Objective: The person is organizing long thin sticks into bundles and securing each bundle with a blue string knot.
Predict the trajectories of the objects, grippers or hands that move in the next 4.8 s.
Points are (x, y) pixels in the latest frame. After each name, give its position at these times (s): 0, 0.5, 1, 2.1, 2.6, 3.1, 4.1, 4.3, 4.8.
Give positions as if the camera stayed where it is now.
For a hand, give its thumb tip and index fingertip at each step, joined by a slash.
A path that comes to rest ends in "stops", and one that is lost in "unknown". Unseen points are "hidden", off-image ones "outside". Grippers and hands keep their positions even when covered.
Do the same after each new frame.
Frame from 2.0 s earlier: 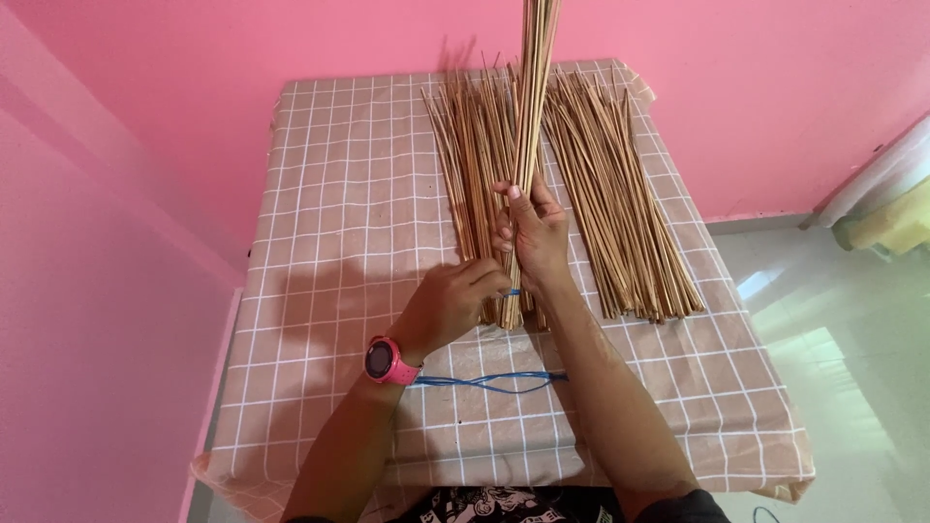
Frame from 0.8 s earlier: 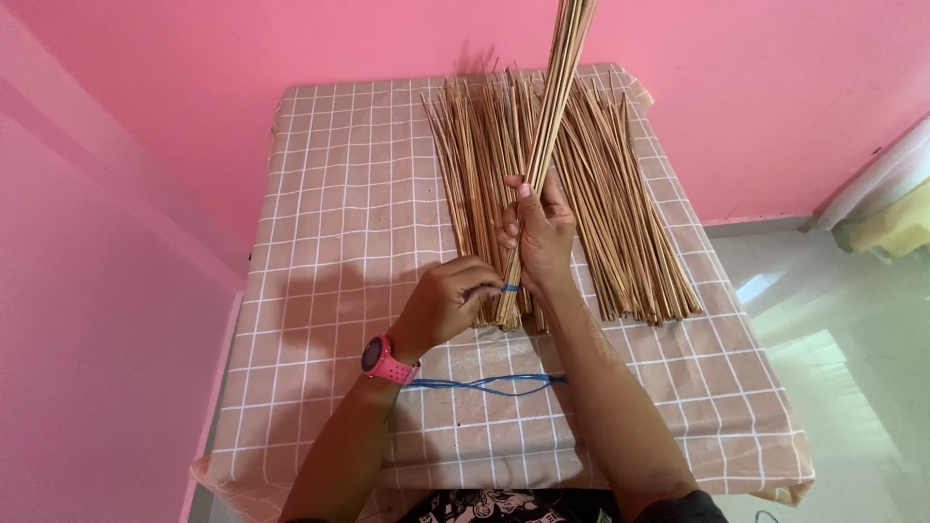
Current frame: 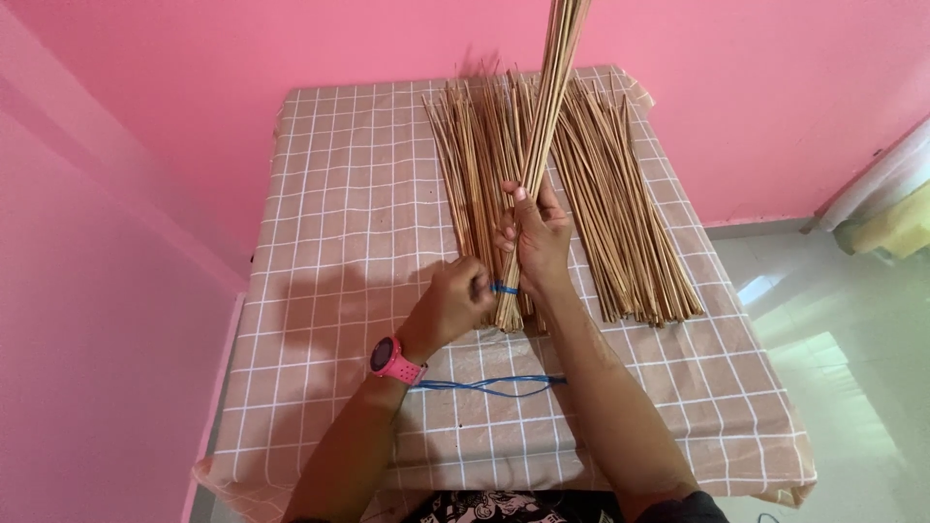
bundle of thin sticks: (539, 150) (550, 151) (545, 150) (534, 153) (520, 154) (549, 147) (559, 149) stops
left hand: (489, 296)/(480, 288) (501, 294)/(494, 283) (491, 287)/(491, 277) (490, 298)/(490, 287) (494, 293)/(489, 286) (505, 301)/(505, 286) (501, 286)/(499, 283) stops
right hand: (522, 191)/(524, 162) (530, 187)/(529, 171) (527, 186)/(523, 173) (527, 189)/(520, 186) (520, 189)/(511, 190) (534, 186)/(529, 178) (535, 186)/(542, 159) (538, 186)/(544, 160) (540, 187)/(536, 180)

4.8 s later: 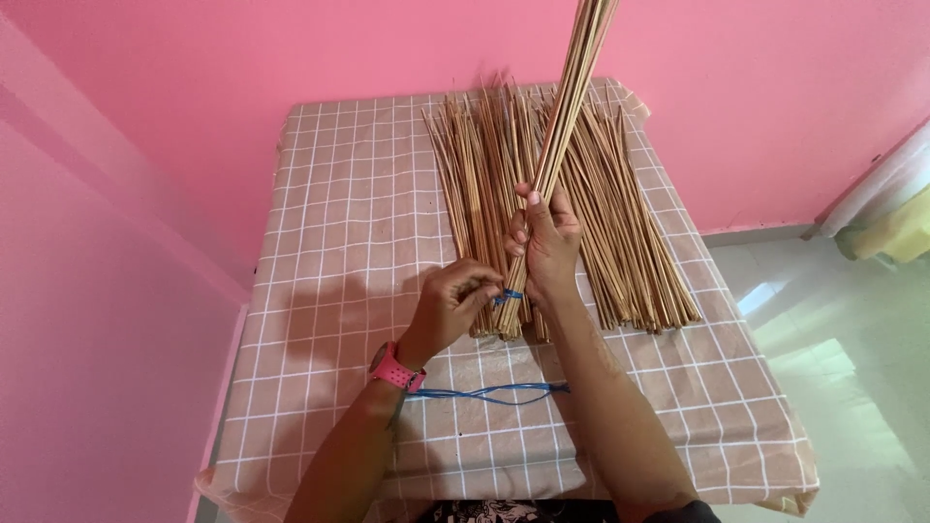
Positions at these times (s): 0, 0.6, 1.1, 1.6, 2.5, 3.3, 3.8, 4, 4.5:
bundle of thin sticks: (554, 155) (532, 157) (539, 156) (616, 182) (614, 194) hidden hidden hidden hidden
blue string: (507, 295) (505, 295) (388, 271) (400, 301) (412, 293) (500, 292) (500, 364) (491, 375) (502, 390)
left hand: (494, 287)/(492, 286) (498, 286)/(491, 291) (376, 231)/(377, 232) (365, 224)/(368, 226) (399, 236)/(400, 231) (482, 292)/(488, 285) (411, 369)/(417, 363) (408, 383)/(415, 371) (432, 369)/(437, 340)
right hand: (537, 193)/(533, 187) (527, 198)/(518, 193) (532, 192)/(525, 183) (625, 212)/(629, 188) (597, 212)/(616, 210) (548, 284)/(525, 279) (624, 365)/(599, 364) (585, 394)/(582, 385) (562, 258)/(574, 265)

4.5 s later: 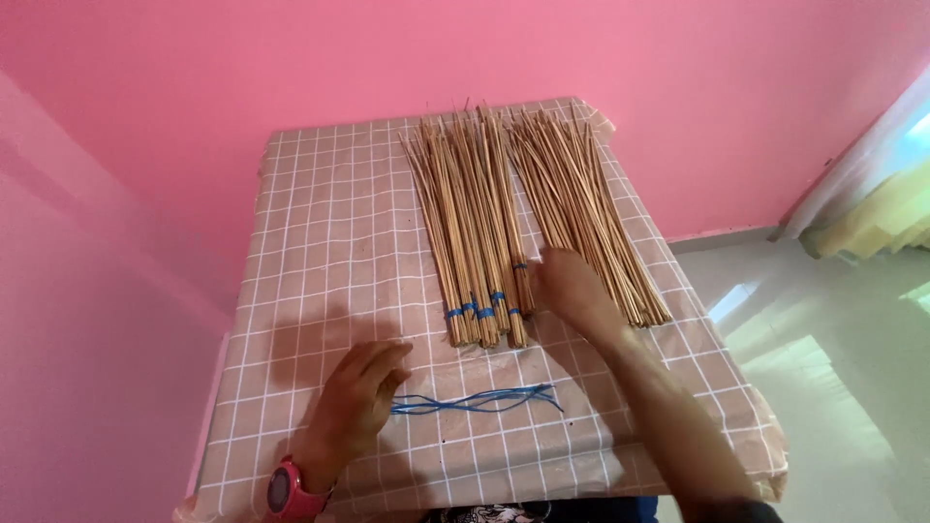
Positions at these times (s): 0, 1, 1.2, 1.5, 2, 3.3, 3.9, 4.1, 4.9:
bundle of thin sticks: (510, 215) (491, 200) (479, 176) (451, 176) (431, 167) stops
blue string: (520, 267) (488, 261) (482, 260) (471, 257) (457, 275) (457, 275) (453, 273) stops
left hand: (408, 379)/(411, 350) (476, 283)/(480, 270) (460, 269)/(465, 256) (459, 276)/(462, 263) (444, 279)/(454, 267) (447, 279)/(450, 273) (442, 277)/(449, 268) stops
right hand: (530, 265)/(542, 271) (488, 236)/(494, 248) (480, 226)/(480, 231) (472, 228)/(458, 234) (457, 243)/(446, 237) (457, 242)/(443, 226) (455, 244)/(440, 242) (450, 247)/(437, 231) (455, 246)/(440, 231)

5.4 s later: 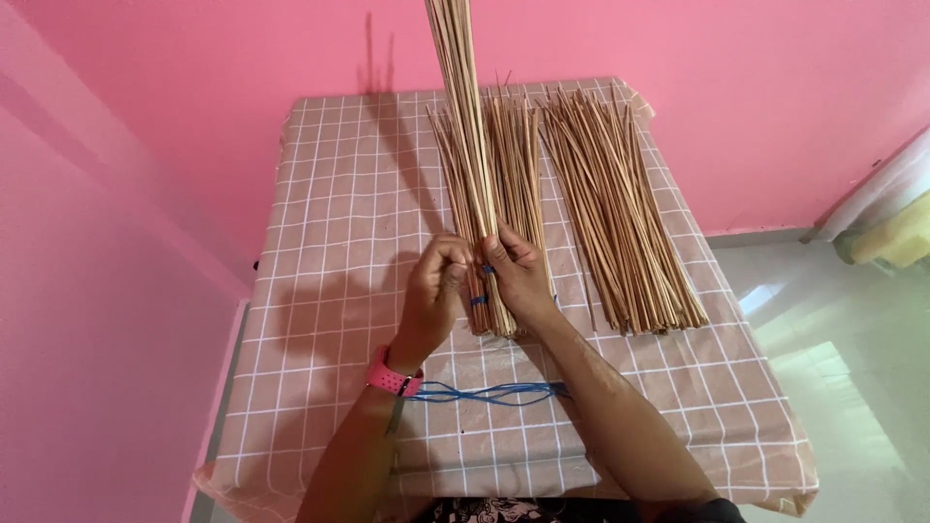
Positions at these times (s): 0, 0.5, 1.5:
left hand: (466, 258)/(467, 265) (476, 272)/(478, 264) (484, 270)/(484, 264)

